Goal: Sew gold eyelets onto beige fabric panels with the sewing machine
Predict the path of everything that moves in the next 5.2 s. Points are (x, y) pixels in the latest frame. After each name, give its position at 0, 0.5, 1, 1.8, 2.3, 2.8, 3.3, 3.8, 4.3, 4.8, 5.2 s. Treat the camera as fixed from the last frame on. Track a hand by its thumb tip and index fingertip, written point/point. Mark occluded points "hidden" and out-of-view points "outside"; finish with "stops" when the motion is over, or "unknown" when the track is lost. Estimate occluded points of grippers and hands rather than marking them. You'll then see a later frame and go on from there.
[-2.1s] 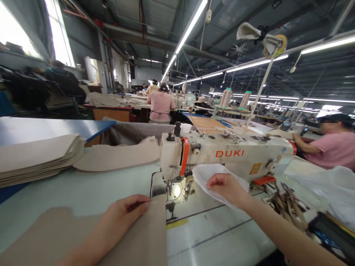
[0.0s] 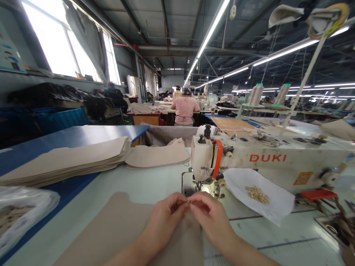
beige fabric panel: (126, 233) (126, 233) (126, 233) (126, 233) (126, 233) (126, 233) (131, 246) (135, 241) stops
small beige fabric strip: (186, 201) (187, 205) (187, 212) (188, 211) (189, 211) (194, 209) (199, 208) (194, 203) (194, 204) stops
small gold ring: (189, 201) (191, 205) (188, 211) (186, 210) (187, 211) (191, 209) (196, 208) (192, 203) hidden hidden hidden
left hand: (187, 206)/(188, 209) (189, 198)/(188, 203) (193, 212)/(188, 213) (188, 212)/(182, 210) (190, 212)/(185, 209) (186, 216)/(193, 211) (186, 222)/(192, 206) (190, 213)/(197, 202) (190, 208)/(196, 208) (194, 207)/(196, 214) (193, 206)/(196, 213)
right hand: (194, 208)/(189, 206) (191, 206)/(193, 207) (189, 211)/(192, 213) (195, 213)/(195, 216) (194, 213)/(194, 214) (199, 210)/(199, 215) (197, 208)/(204, 211) (194, 206)/(196, 206) (194, 207)/(197, 206) (196, 205)/(199, 207) (213, 220)/(207, 223)

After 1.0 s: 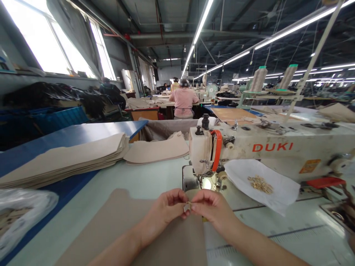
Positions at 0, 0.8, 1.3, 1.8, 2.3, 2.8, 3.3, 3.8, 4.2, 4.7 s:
beige fabric panel: (129, 228) (129, 228) (129, 228) (129, 228) (132, 242) (136, 237) (136, 237) (136, 237) (136, 237) (138, 229)
small beige fabric strip: (187, 207) (189, 205) (189, 205) (195, 203) (200, 201) (195, 196) stops
small gold ring: (188, 205) (187, 204) (188, 205) (192, 203) (197, 202) (193, 197) hidden hidden hidden hidden
left hand: (193, 207)/(188, 208) (188, 206)/(183, 205) (190, 206)/(186, 203) (187, 211)/(194, 204) (188, 216)/(193, 200) (192, 206)/(198, 195) (191, 202)/(198, 201) (195, 200)/(197, 208) stops
right hand: (189, 206)/(193, 207) (196, 207)/(197, 210) (195, 207)/(195, 208) (201, 204)/(200, 208) (198, 202)/(205, 205) (195, 200)/(197, 199) (195, 200)/(198, 199) (197, 198)/(200, 200) (215, 213)/(209, 215) (201, 224)/(201, 222)

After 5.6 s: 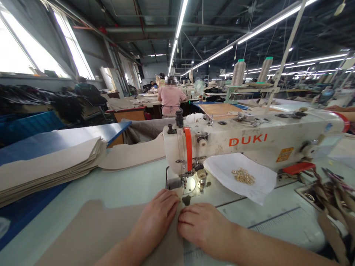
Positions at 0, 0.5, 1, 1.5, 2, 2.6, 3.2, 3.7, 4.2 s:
beige fabric panel: (114, 235) (114, 235) (111, 241) (112, 241) (127, 220) (132, 214) (129, 222) (129, 218) (127, 224)
small beige fabric strip: (180, 202) (181, 201) (180, 201) (180, 200) (184, 187) (184, 185) (184, 191) (183, 189) (184, 187)
left hand: (179, 202)/(180, 209) (179, 200)/(181, 207) (180, 202)/(183, 208) (180, 202)/(183, 206) (184, 190)/(187, 192) (183, 186)/(187, 188) (180, 194)/(185, 188) (182, 192)/(186, 185) (182, 191)/(186, 185)
right hand: (180, 237)/(183, 236) (180, 236)/(184, 236) (182, 221)/(182, 218) (181, 218)/(181, 215) (188, 202)/(187, 202) (188, 199)/(187, 199) (187, 213)/(187, 211) (188, 208)/(187, 207) (188, 207)/(187, 207)

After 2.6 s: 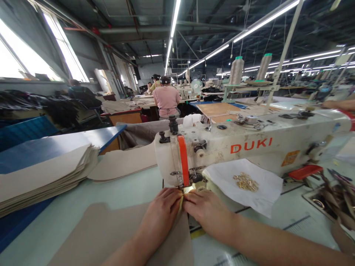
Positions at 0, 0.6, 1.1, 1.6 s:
beige fabric panel: (123, 235) (119, 246) (120, 242) (117, 250)
small beige fabric strip: (183, 196) (183, 203) (182, 200) (183, 199)
left hand: (181, 198)/(186, 200) (178, 207)/(184, 199) (180, 205)/(185, 196) (180, 203)/(185, 195)
right hand: (187, 212)/(186, 211) (187, 229)/(187, 227) (187, 223)/(187, 222) (188, 222)/(186, 221)

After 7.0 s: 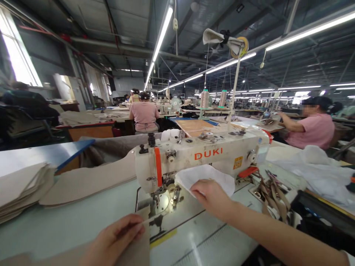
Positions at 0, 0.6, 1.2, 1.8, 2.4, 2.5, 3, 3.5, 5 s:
small beige fabric strip: (151, 219) (154, 217) (154, 219) (147, 224) (146, 232) (145, 231) (146, 229) (139, 227) (144, 228)
small gold ring: hidden hidden (180, 203) (153, 219) (150, 233) (150, 232) (143, 231) (143, 225) (145, 226)
left hand: (144, 225)/(145, 231) (148, 226)/(150, 227) (147, 227)/(148, 234) (142, 229)/(144, 233) (145, 232)/(146, 236) (145, 231)/(145, 235) (144, 231)/(144, 234) (141, 222)/(144, 222) (143, 234)/(137, 233)

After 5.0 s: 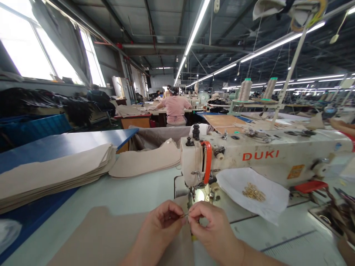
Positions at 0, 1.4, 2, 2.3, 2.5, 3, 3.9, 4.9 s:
beige fabric panel: (118, 241) outside (115, 265) (115, 265) (115, 265) (120, 258) (122, 253) (135, 235)
small beige fabric strip: (186, 216) (193, 223) (190, 215) (191, 212) (191, 211) (192, 218) (192, 220) (194, 202)
small gold ring: (186, 214) (189, 224) hidden hidden hidden hidden hidden hidden
left hand: (185, 222)/(179, 219) (178, 219)/(180, 209) (185, 223)/(189, 224) (188, 220)/(190, 229) (186, 219)/(189, 228) (187, 219)/(190, 228) (192, 216)/(192, 226) (193, 207)/(198, 209)
right hand: (194, 221)/(192, 226) (198, 226)/(198, 229) (190, 218)/(193, 222) (192, 217)/(194, 221) (196, 216)/(195, 222) (196, 250)/(198, 245) (192, 255)/(192, 253) (198, 220)/(196, 219)

